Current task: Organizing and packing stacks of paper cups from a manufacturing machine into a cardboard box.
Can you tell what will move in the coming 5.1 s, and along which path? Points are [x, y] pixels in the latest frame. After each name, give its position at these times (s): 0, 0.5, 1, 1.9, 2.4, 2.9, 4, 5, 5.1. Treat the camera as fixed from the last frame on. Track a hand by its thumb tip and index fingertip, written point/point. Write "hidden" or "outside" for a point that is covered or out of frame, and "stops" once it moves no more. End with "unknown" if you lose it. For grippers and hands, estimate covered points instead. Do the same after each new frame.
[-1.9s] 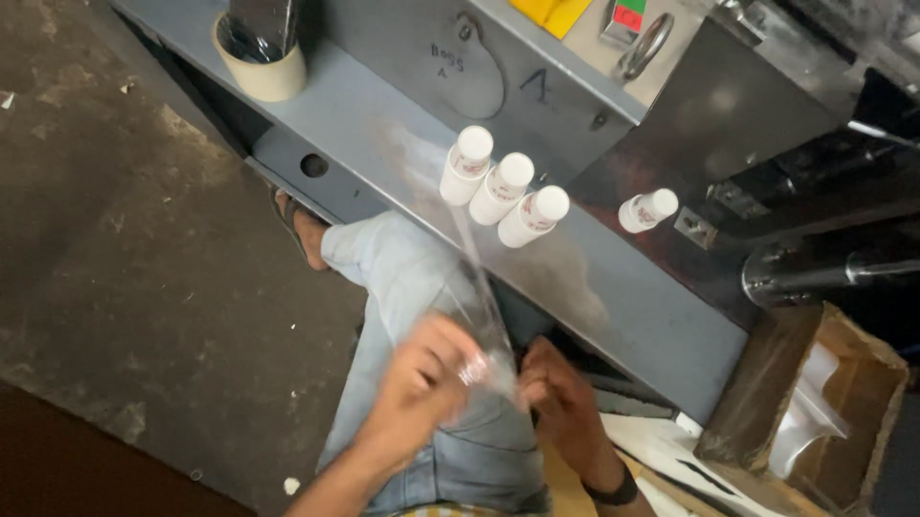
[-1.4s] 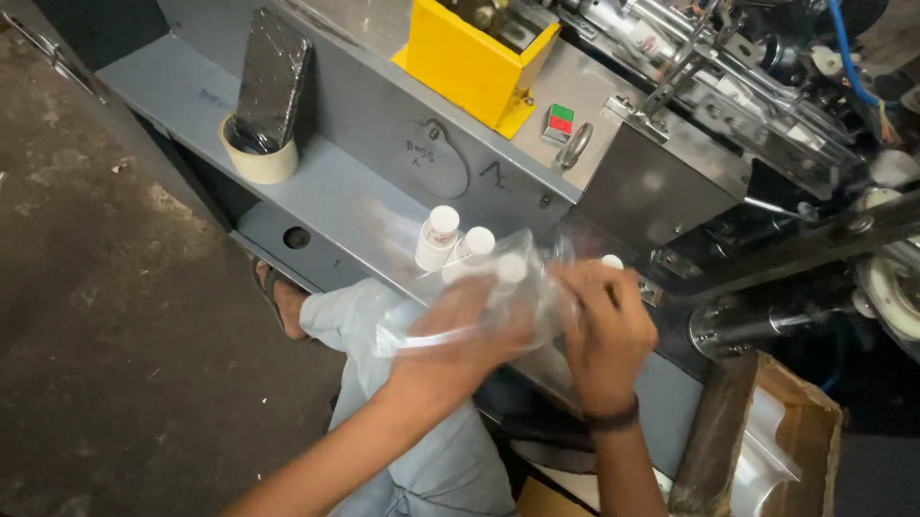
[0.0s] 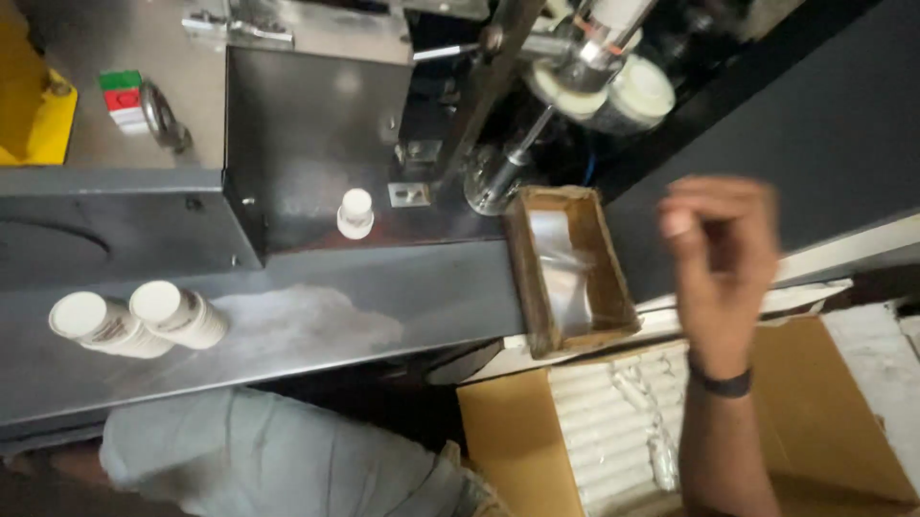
short stack of paper cups: [618, 14] outside [554, 29] [364, 189] hidden hidden hidden hidden hidden
clear plastic sleeve: hidden hidden hidden hidden hidden [566, 264] [320, 430] [250, 475] [308, 508]
right hand: [654, 222]/[655, 214] outside unknown

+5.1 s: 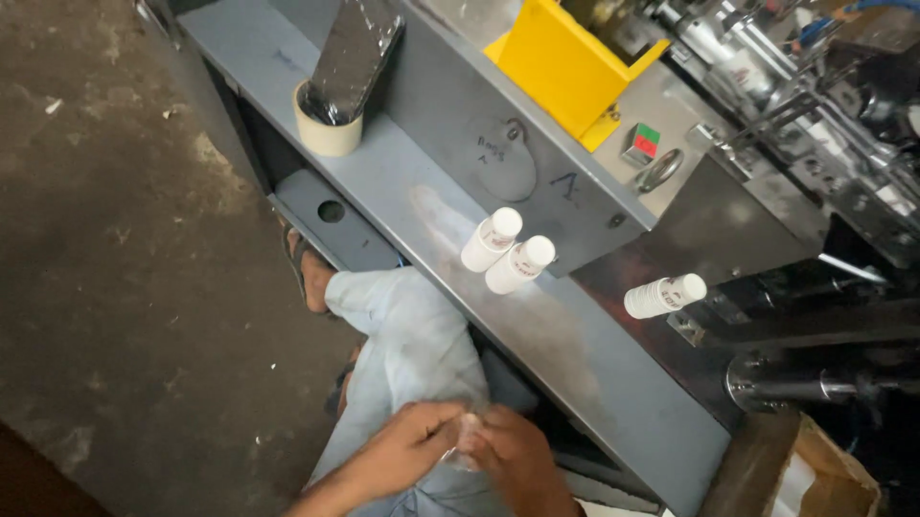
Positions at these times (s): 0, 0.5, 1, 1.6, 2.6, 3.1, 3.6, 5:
stack of paper cups: [520, 264] [525, 261] [484, 366] [488, 424] [463, 470] hidden hidden hidden
stack of paper cups: [663, 297] [663, 297] [663, 297] [663, 297] [663, 297] [663, 297] [663, 297] [543, 335]
short stack of paper cups: hidden hidden hidden hidden hidden outside hidden [625, 263]
clear plastic sleeve: [466, 438] [550, 248] [526, 354] [522, 402] [478, 459] hidden hidden hidden
left hand: [458, 419]/[460, 418] [513, 302]/[538, 279] [468, 372]/[462, 341] [501, 440]/[503, 372] [481, 443]/[485, 431] unknown
right hand: [484, 428]/[475, 431] [565, 270]/[574, 240] [473, 392]/[480, 391] [523, 392]/[526, 373] [660, 439]/[617, 429] outside outside [623, 300]/[605, 284]

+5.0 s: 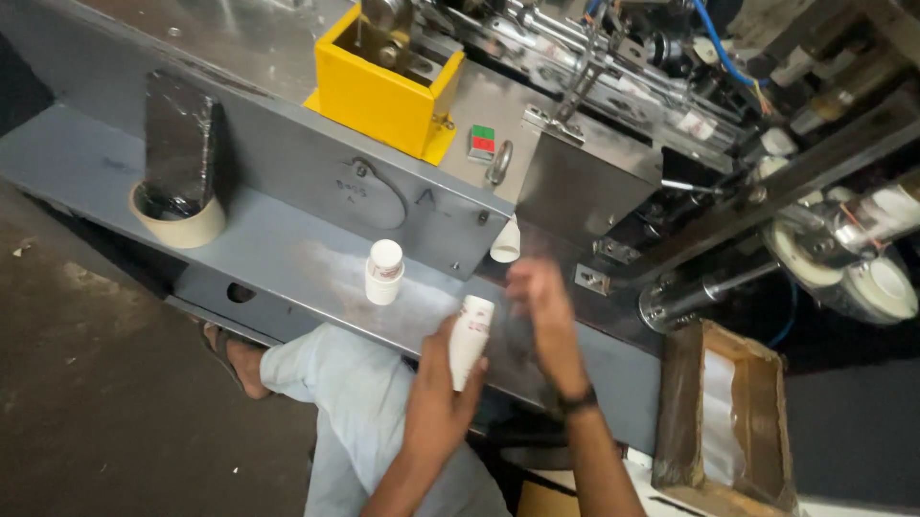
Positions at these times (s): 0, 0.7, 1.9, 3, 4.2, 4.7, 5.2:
stack of paper cups: [469, 342] [472, 340] [458, 292] [443, 300] stops
clear plastic sleeve: hidden hidden hidden [705, 411] [468, 431] [454, 422] [453, 409]
left hand: [485, 366]/[459, 318] [452, 368]/[430, 338] [413, 382]/[383, 349] [436, 390]/[424, 387] [470, 448]/[463, 459] [425, 465]/[422, 446] [442, 460]/[455, 465]
right hand: [520, 286]/[505, 275] [520, 294]/[521, 272] [433, 311]/[462, 253] [704, 412]/[712, 395] [475, 477]/[484, 411] [498, 462]/[507, 431] [469, 502]/[471, 480]

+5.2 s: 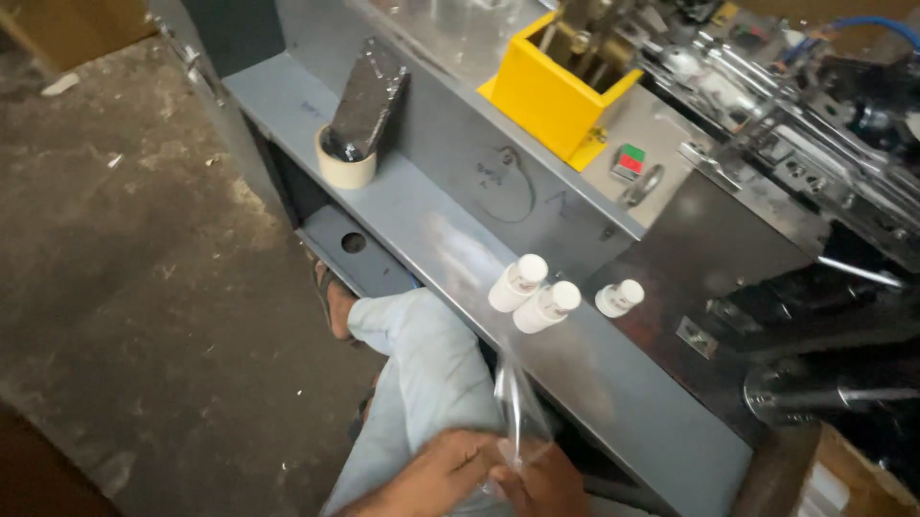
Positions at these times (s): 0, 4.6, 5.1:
right hand: [504, 509]/[511, 490] [779, 195]/[814, 200] [776, 244]/[807, 247]

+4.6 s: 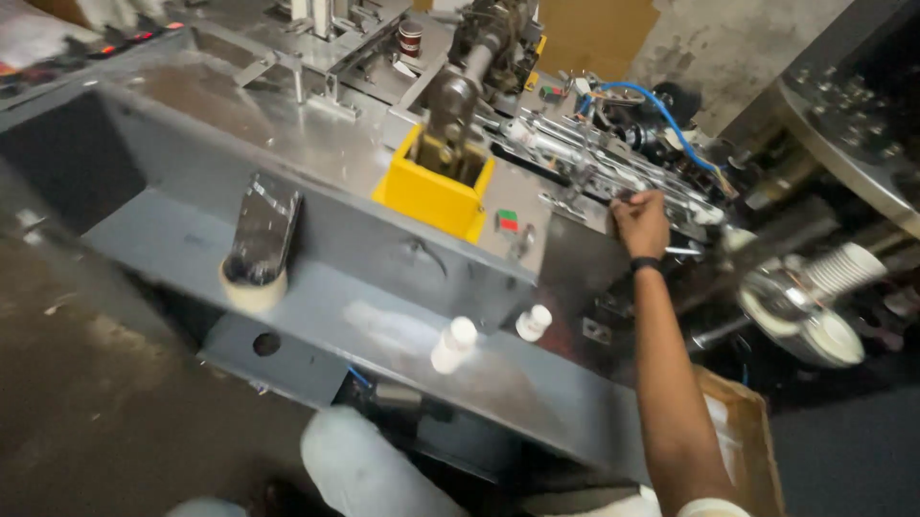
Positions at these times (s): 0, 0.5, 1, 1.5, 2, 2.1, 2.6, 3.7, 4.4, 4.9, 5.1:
right hand: [618, 206]/[641, 204] [629, 241]/[648, 238] [625, 222]/[648, 226] [670, 172]/[677, 182] [652, 155]/[664, 156] [650, 153]/[662, 149] [633, 188]/[644, 164] [700, 242]/[703, 248] [715, 236]/[701, 223] [728, 214]/[711, 203] [709, 234]/[699, 228]

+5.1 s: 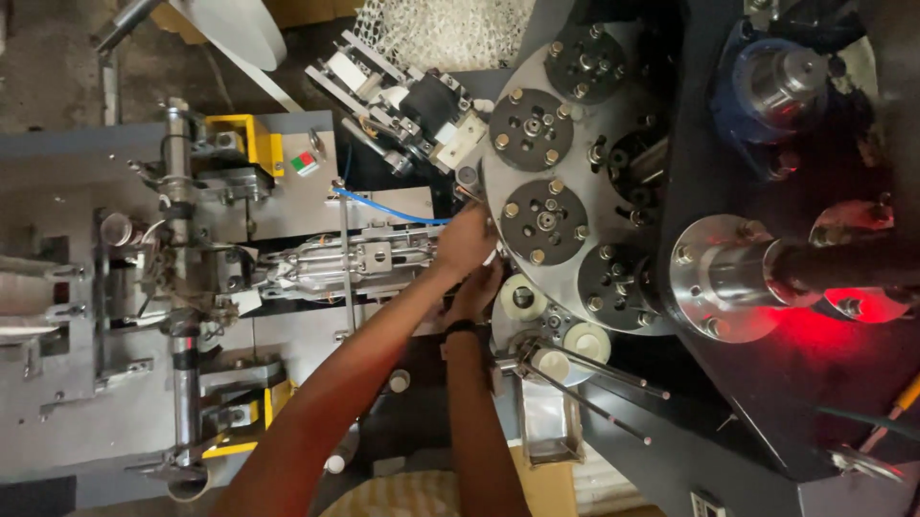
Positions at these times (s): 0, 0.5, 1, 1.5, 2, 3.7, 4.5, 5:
crumpled white paper scrap: hidden [496, 247] [493, 250] [490, 275] [341, 340] hidden hidden [229, 404]
left hand: [489, 238]/[486, 225] [428, 281]/[424, 261] [481, 259]/[483, 231] [479, 275]/[481, 260] [351, 335]/[340, 321] unknown
right hand: [484, 255]/[478, 245] [493, 254]/[500, 252] [491, 260]/[485, 253] [493, 273]/[474, 260] [393, 232]/[392, 227] [371, 253]/[390, 241] [370, 239]/[380, 225] [391, 296]/[393, 283]

